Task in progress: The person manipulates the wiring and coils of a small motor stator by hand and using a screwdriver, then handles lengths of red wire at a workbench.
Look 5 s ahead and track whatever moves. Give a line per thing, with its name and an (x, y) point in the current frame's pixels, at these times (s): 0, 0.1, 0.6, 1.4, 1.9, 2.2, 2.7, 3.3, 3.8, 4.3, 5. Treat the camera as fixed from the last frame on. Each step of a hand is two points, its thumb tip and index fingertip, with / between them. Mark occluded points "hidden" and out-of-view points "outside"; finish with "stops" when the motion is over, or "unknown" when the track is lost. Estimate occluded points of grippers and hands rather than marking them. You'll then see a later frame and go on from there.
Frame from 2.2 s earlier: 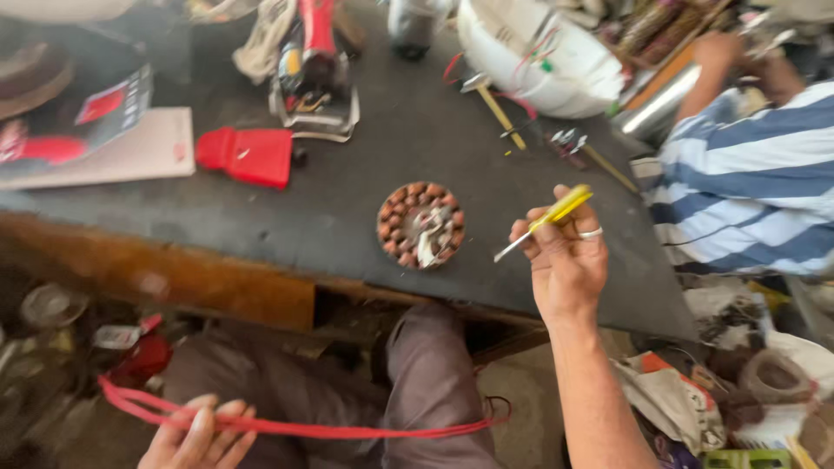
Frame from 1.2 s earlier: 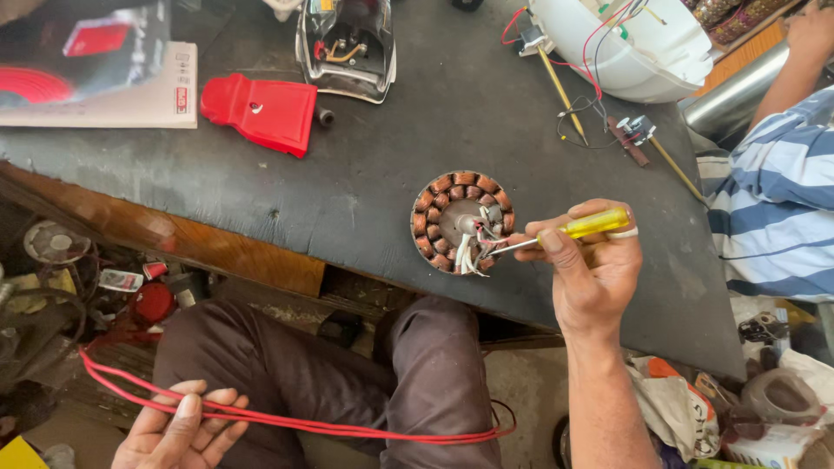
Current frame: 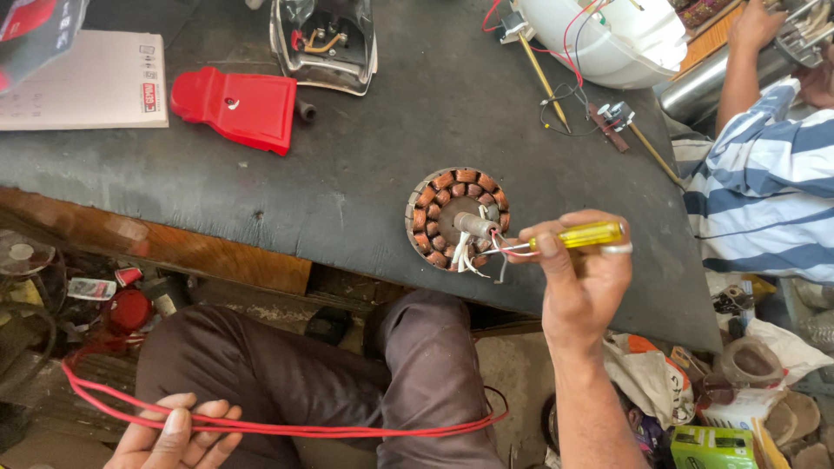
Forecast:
yellow-handled screwdriver: (563, 240) (571, 231) (569, 249) (551, 268) (567, 273) (553, 284) (538, 314) (534, 323) (551, 282) (522, 253) (539, 300)
right hand: (550, 236)/(569, 220) (566, 226)/(568, 213) (545, 243)/(571, 228) (531, 263)/(560, 240) (575, 272)/(587, 247) (545, 285)/(570, 266) (518, 301)/(547, 297) (509, 306)/(538, 305) (508, 275)/(548, 253) (477, 260)/(530, 218) (503, 270)/(514, 248)

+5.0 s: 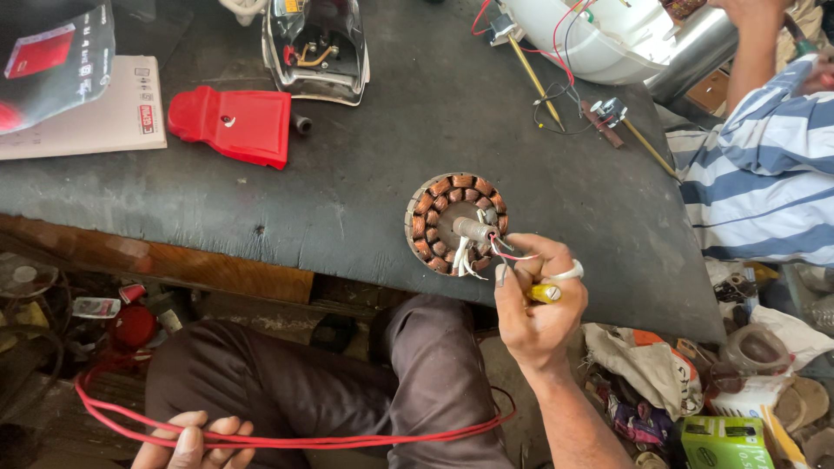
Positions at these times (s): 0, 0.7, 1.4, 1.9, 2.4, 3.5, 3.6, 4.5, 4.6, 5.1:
yellow-handled screwdriver: (542, 293) (559, 243) (592, 149) stops
red wire leads: (292, 443) (274, 433) outside outside outside (513, 440) (510, 439) (527, 449) (526, 448) (506, 449)
left hand: (182, 434)/(198, 416) (182, 424)/(195, 409) outside outside outside/(149, 418) (295, 312)/(292, 278) (283, 315)/(281, 281) (252, 370)/(249, 329) (254, 369)/(254, 330) (246, 367)/(248, 329)
right hand: (505, 266)/(515, 244) (544, 234)/(554, 224) outside outside outside (601, 227)/(601, 219) (606, 223)/(609, 210) (620, 220)/(619, 204) stops

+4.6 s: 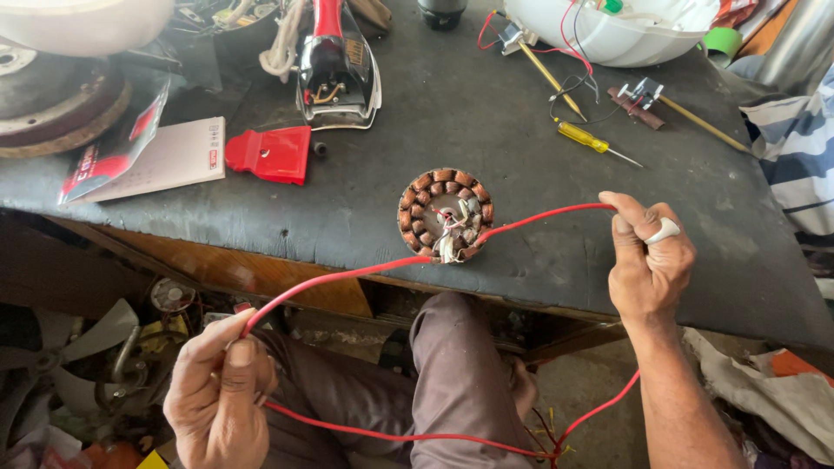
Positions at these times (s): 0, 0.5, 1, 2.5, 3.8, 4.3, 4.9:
red wire leads: (482, 442) (463, 441) (472, 443) (478, 444) (467, 447) stops

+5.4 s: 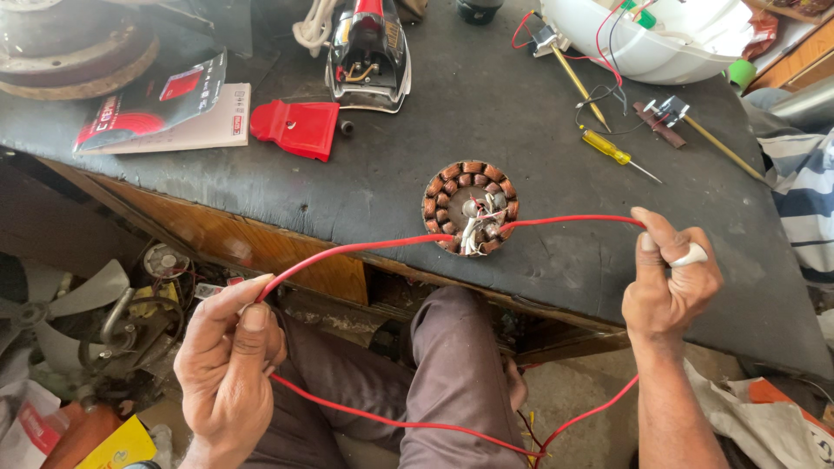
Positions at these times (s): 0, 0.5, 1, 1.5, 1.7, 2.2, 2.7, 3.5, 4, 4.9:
red wire leads: (480, 436) (480, 436) (481, 435) (481, 437) (481, 436) (482, 434) (488, 441) outside outside (363, 421)
left hand: (257, 313)/(264, 282) (259, 313)/(267, 283) (258, 312)/(266, 281) (260, 311)/(268, 281) (261, 311)/(268, 282) (260, 307)/(266, 278) (256, 313)/(263, 281) outside/(383, 457) outside/(136, 460) (161, 379)/(192, 383)
right hand: (644, 231)/(637, 219) (646, 231)/(640, 219) (651, 231)/(645, 220) (645, 232)/(640, 217) (646, 231)/(643, 215) (648, 229)/(648, 212) (650, 235)/(647, 219) outside/(401, 461) (454, 449)/(442, 415) (530, 313)/(529, 302)

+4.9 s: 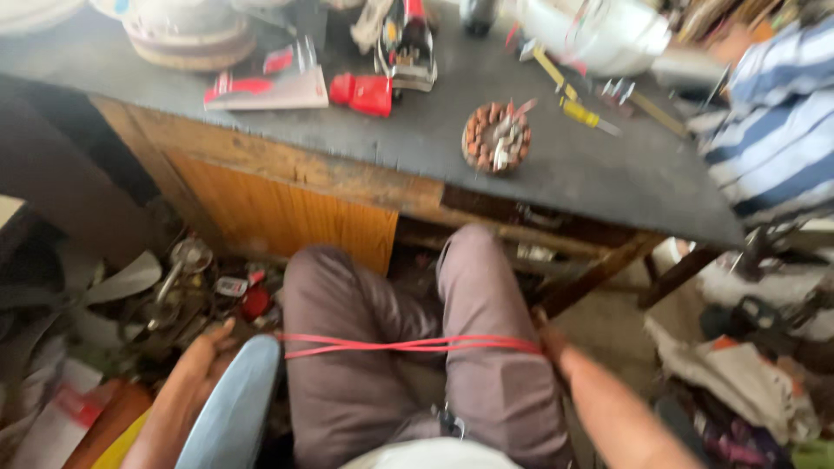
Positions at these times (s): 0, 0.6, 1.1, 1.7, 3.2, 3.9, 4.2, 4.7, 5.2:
red wire leads: (410, 345) (433, 333) (538, 180) stops
left hand: (231, 319)/(253, 329) (257, 229)/(253, 217) (450, 187)/(443, 171) (499, 181)/(472, 105) (513, 179)/(514, 165) stops
right hand: (536, 262)/(533, 256) (549, 357)/(549, 357) (543, 206)/(542, 200) (526, 166)/(530, 149) (535, 177)/(531, 167) (536, 176)/(539, 156) (533, 173)/(533, 160) stops

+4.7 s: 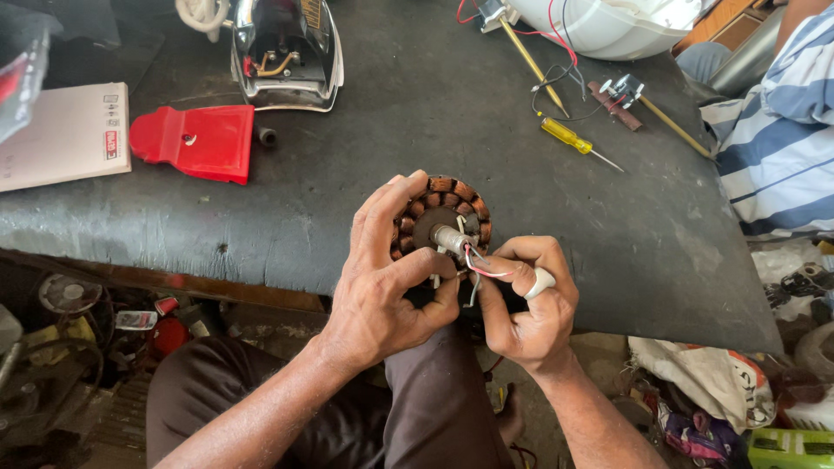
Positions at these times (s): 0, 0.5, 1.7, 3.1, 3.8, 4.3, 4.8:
right hand: (483, 271)/(480, 262) (483, 271)/(482, 259) (472, 279)/(477, 259) (467, 271)/(478, 255) (465, 270)/(470, 255) (489, 271)/(492, 259) (478, 273)/(477, 269)

